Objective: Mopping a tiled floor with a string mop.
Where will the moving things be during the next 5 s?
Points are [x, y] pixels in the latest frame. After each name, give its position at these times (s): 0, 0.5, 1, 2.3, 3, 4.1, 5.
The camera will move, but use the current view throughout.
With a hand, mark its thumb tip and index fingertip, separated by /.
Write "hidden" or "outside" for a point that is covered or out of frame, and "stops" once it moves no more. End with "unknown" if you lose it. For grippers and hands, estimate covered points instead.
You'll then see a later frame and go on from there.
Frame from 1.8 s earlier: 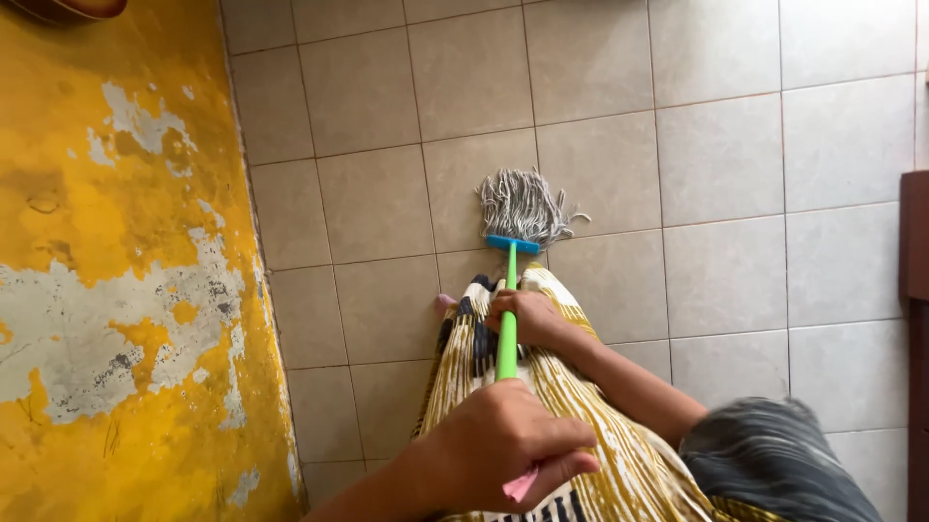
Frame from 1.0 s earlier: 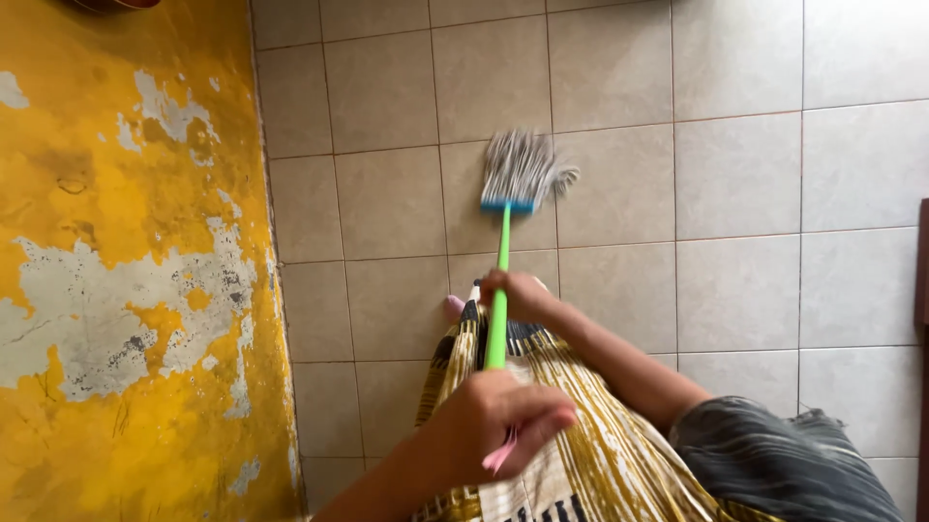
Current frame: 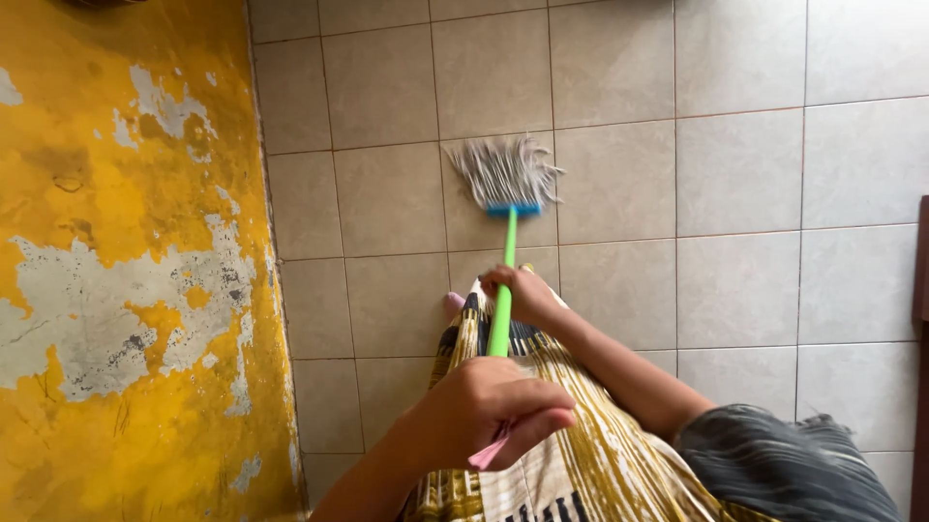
string mop with green handle: [509, 257] [543, 215] [524, 282] [600, 286] [527, 291] [587, 355] [409, 333]
left hand: [568, 423]/[561, 416] [605, 383]/[574, 383] [571, 456]/[562, 448] [641, 469]/[614, 448] [536, 480]/[524, 474] outside outside
right hand: [487, 293]/[485, 288] [530, 239]/[523, 235] [506, 303]/[505, 298] [586, 294]/[581, 295] [503, 325]/[492, 319] [565, 350]/[567, 344] [434, 351]/[425, 352]

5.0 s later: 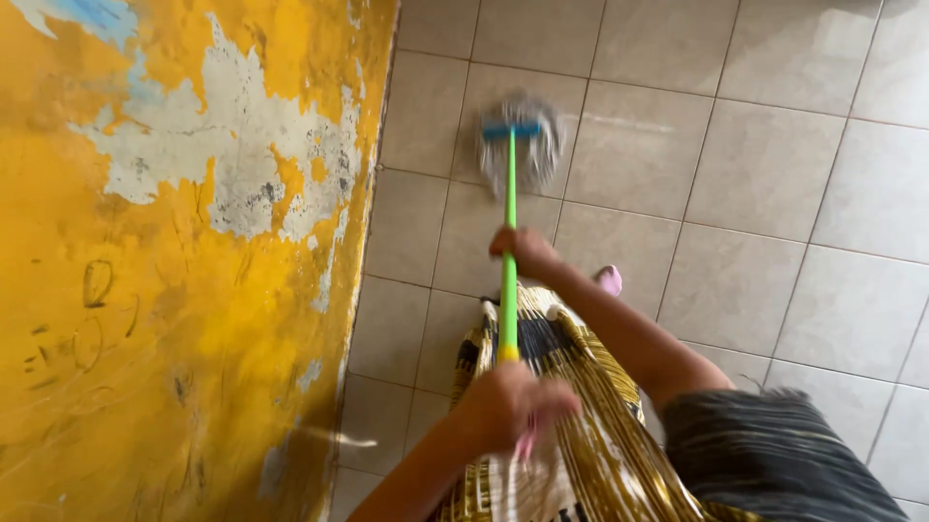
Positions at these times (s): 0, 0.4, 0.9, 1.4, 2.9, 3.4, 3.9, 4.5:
string mop with green handle: [511, 215] [483, 267] [491, 240] [534, 211] [557, 261] [613, 257] [710, 325] [426, 299]
left hand: [562, 400]/[567, 407] [609, 480]/[609, 483] [663, 398]/[654, 396] [648, 366]/[660, 379] [585, 465]/[544, 440] [633, 469]/[611, 449] [679, 441]/[655, 435] [462, 470]/[451, 478]
right hand: [500, 256]/[492, 254] [476, 317]/[469, 311] [492, 288]/[483, 284] [520, 256]/[515, 250] [527, 277]/[532, 281] [573, 267]/[582, 269] [660, 317]/[669, 320] [407, 327]/[410, 321]

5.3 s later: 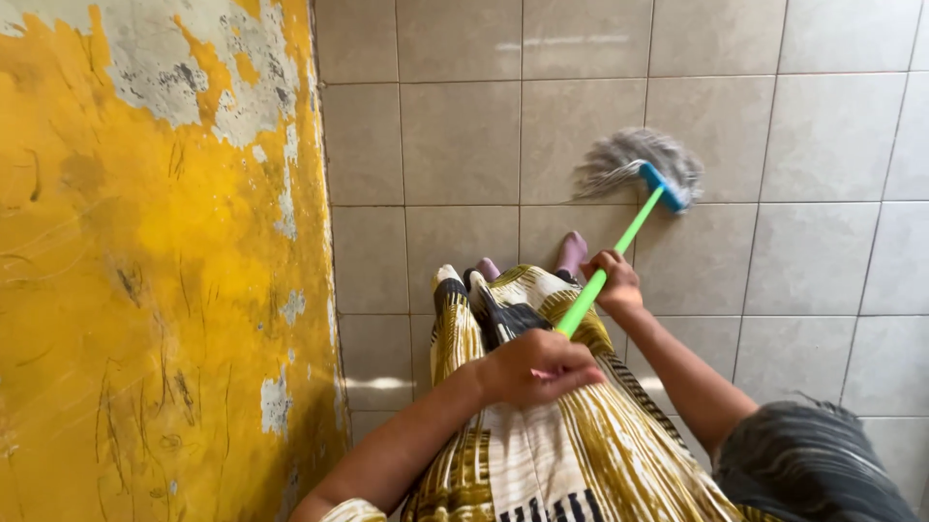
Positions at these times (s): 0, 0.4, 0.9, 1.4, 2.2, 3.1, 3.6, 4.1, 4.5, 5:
string mop with green handle: [623, 244] [470, 273] [417, 287] [650, 272] [561, 246] [582, 247] [598, 230] [743, 228] [513, 275] [594, 277]
left hand: [597, 390]/[580, 392] [473, 488]/[466, 483] [496, 505]/[464, 509] [631, 399]/[603, 391] [710, 439]/[681, 442] [686, 436]/[661, 445] [742, 449]/[704, 444] [717, 323]/[704, 327] [588, 464]/[580, 466] [694, 508]/[655, 498]
right hand: [581, 270]/[589, 269] [444, 321]/[448, 317] [407, 332]/[415, 321] [600, 283]/[609, 287] [519, 295]/[524, 287] [526, 291]/[524, 284] [548, 271]/[559, 266] [668, 242]/[678, 242] [469, 318]/[477, 309] [557, 290]/[559, 290]

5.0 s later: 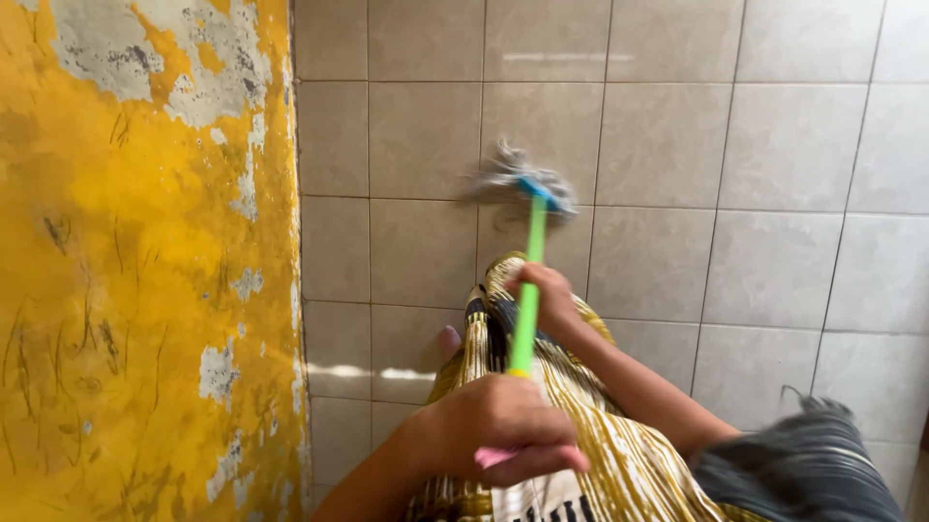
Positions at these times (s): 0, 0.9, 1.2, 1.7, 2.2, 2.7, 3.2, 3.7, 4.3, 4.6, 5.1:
string mop with green handle: [534, 254] [363, 258] [400, 232] [647, 214] [438, 248] [498, 241] [496, 219] [444, 259] [461, 228] [473, 248] [530, 158]
left hand: [577, 465]/[546, 457] [403, 404]/[401, 404] [402, 410]/[407, 410] [588, 306]/[582, 307] [508, 390]/[498, 390] [480, 435]/[473, 429] [253, 457]/[264, 444] [323, 425]/[324, 415] [379, 344]/[381, 339] [476, 405]/[467, 394] [518, 272]/[514, 267]
right hand: [515, 275]/[518, 276] [359, 298]/[370, 290] [392, 281]/[403, 272] [599, 235]/[609, 238] [414, 303]/[423, 296] [466, 289]/[477, 281] [432, 264]/[431, 240] [407, 305]/[405, 291] [437, 264]/[438, 258] [453, 302]/[448, 295] [501, 204]/[496, 191]

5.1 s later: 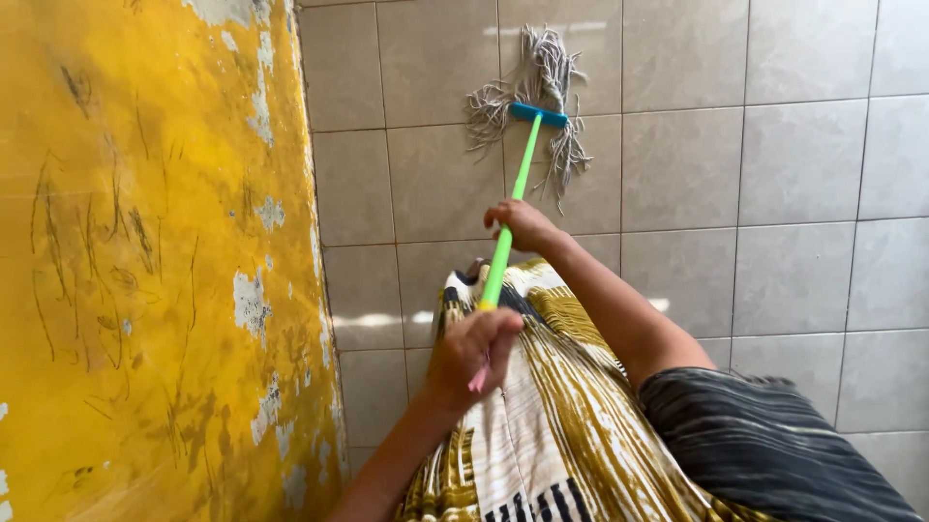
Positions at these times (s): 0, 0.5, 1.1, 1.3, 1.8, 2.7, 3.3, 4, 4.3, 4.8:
string mop with green handle: [518, 191] [502, 268] [471, 203] [448, 263] [425, 187] [400, 251] [562, 242] [412, 221] [573, 249] [549, 240]
left hand: [514, 321]/[511, 316] [570, 447]/[561, 432] [501, 352]/[500, 345] [512, 411]/[502, 399] [495, 323]/[491, 320] [491, 373]/[480, 365] [493, 329]/[493, 328] [403, 385]/[399, 376] [529, 370]/[533, 367] [506, 340]/[504, 337]
right hand: [494, 232]/[488, 220] [490, 323]/[489, 319] [458, 256]/[455, 245] [450, 323]/[445, 318] [432, 245]/[417, 234] [416, 310]/[408, 309] [530, 255]/[529, 251] [375, 274]/[375, 268] [528, 272]/[529, 269] [484, 276]/[485, 267]

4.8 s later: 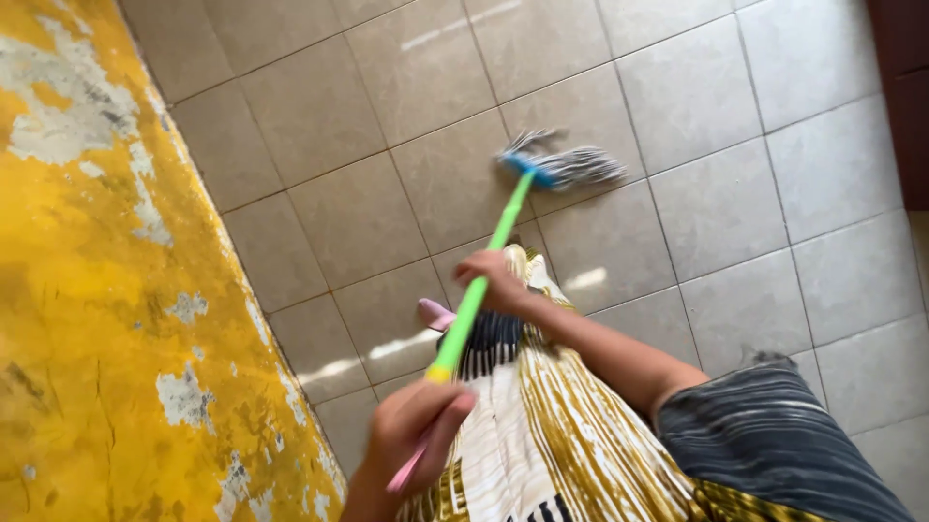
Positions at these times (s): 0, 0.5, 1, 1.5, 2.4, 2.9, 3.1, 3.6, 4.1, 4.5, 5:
string mop with green handle: [498, 241] [441, 253] [571, 149] [524, 239] [472, 325] [575, 295] [648, 250] [509, 314] [388, 432] [564, 308] [478, 363]
left hand: [468, 401]/[465, 397] [527, 456]/[521, 447] [579, 281]/[568, 279] [570, 427]/[559, 413] [583, 513]/[576, 509] outside/[663, 521] [646, 393]/[649, 388] outside outside [600, 503]/[598, 498] outside
right hand: [464, 287]/[460, 279] [438, 310]/[429, 301] [541, 190]/[544, 183] [510, 270]/[509, 272] [465, 361]/[458, 359] [558, 311]/[552, 311] [611, 260]/[608, 261] [498, 356]/[486, 352] [430, 447]/[421, 454] [561, 323]/[556, 320] [481, 396]/[476, 397]

